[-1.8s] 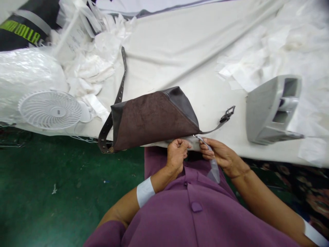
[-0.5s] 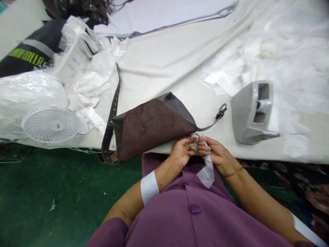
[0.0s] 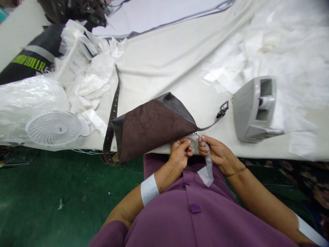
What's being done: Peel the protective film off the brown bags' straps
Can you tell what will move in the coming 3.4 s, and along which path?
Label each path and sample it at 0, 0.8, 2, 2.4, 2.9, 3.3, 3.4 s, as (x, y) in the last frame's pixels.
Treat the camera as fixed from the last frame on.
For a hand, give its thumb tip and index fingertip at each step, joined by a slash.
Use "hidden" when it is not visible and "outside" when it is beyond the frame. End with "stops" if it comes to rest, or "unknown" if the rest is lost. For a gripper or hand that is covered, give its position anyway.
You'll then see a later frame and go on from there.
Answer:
small translucent film strip: (206, 167) (196, 141) (211, 165) (210, 165) (207, 161) (198, 145) (207, 164)
left hand: (193, 141)/(190, 142) (197, 140)/(194, 143) (188, 153)/(191, 144) (196, 148)/(195, 145) (196, 144)/(194, 146) (196, 147)/(199, 142) (195, 149)/(199, 142)
right hand: (199, 139)/(202, 141) (199, 140)/(199, 145) (197, 143)/(199, 144) (199, 145)/(199, 145) (196, 143)/(200, 144) (199, 145)/(199, 146) (198, 146)/(198, 145)

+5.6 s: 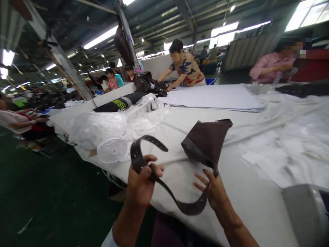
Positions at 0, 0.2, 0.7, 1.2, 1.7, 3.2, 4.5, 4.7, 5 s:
brown suede bag with studded strap: (207, 141) (207, 151) (215, 150) (226, 156) (215, 148) (215, 149) (229, 168) (228, 167) (221, 158)
left hand: (150, 169)/(148, 160) (136, 229)/(140, 196) unknown
right hand: (204, 170)/(207, 166) (200, 179)/(205, 181) (204, 184)/(204, 185) outside outside outside outside outside outside

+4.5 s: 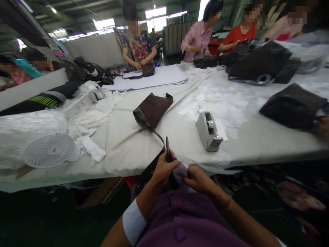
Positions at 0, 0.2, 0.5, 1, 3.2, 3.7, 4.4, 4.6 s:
long translucent plastic sleeve: (185, 170) (193, 165) (186, 177) (176, 166) (170, 158) (172, 161) (181, 164) (182, 165)
left hand: (179, 163)/(172, 160) (177, 171)/(172, 168) (169, 185)/(169, 185) (176, 152)/(172, 148) (170, 154)/(166, 155) (173, 156)/(167, 156) (157, 155)/(161, 145) (158, 158)/(162, 150)
right hand: (183, 179)/(185, 180) (191, 172)/(185, 163) (191, 150)/(190, 150) (173, 151)/(179, 155) unknown

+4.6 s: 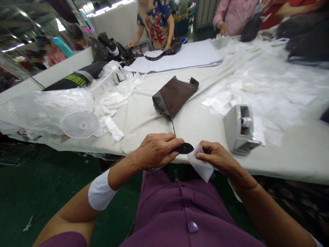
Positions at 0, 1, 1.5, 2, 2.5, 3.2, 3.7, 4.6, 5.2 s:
brown suede bag with studded strap: (173, 97) (174, 98) (174, 97) (172, 99) (174, 102) (176, 103) (177, 102) (176, 101) (170, 101)
long translucent plastic sleeve: (202, 164) (203, 169) (204, 172) (222, 183) (234, 201) (219, 194) (240, 205) hidden (214, 182)
left hand: (177, 153)/(183, 144) (173, 157)/(181, 150) (177, 159)/(184, 152) (200, 182)/(203, 161) (185, 164)/(190, 163) (204, 175)/(203, 169) (182, 176)/(181, 173) (202, 167)/(208, 164) (195, 156)/(194, 155)
right hand: (195, 156)/(200, 158) (194, 160)/(198, 162) (194, 162)/(199, 164) (213, 174)/(220, 179) (223, 185)/(231, 191) (207, 176)/(207, 183) (226, 187)/(234, 198) unknown

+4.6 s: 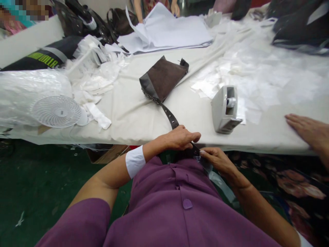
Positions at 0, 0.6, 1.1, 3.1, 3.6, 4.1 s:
brown suede bag with studded strap: (162, 80) (157, 79) (155, 80) hidden hidden (158, 84)
long translucent plastic sleeve: hidden (199, 156) (197, 149) hidden hidden hidden
left hand: (189, 145)/(194, 142) (182, 136)/(182, 135) (191, 138)/(193, 134) unknown

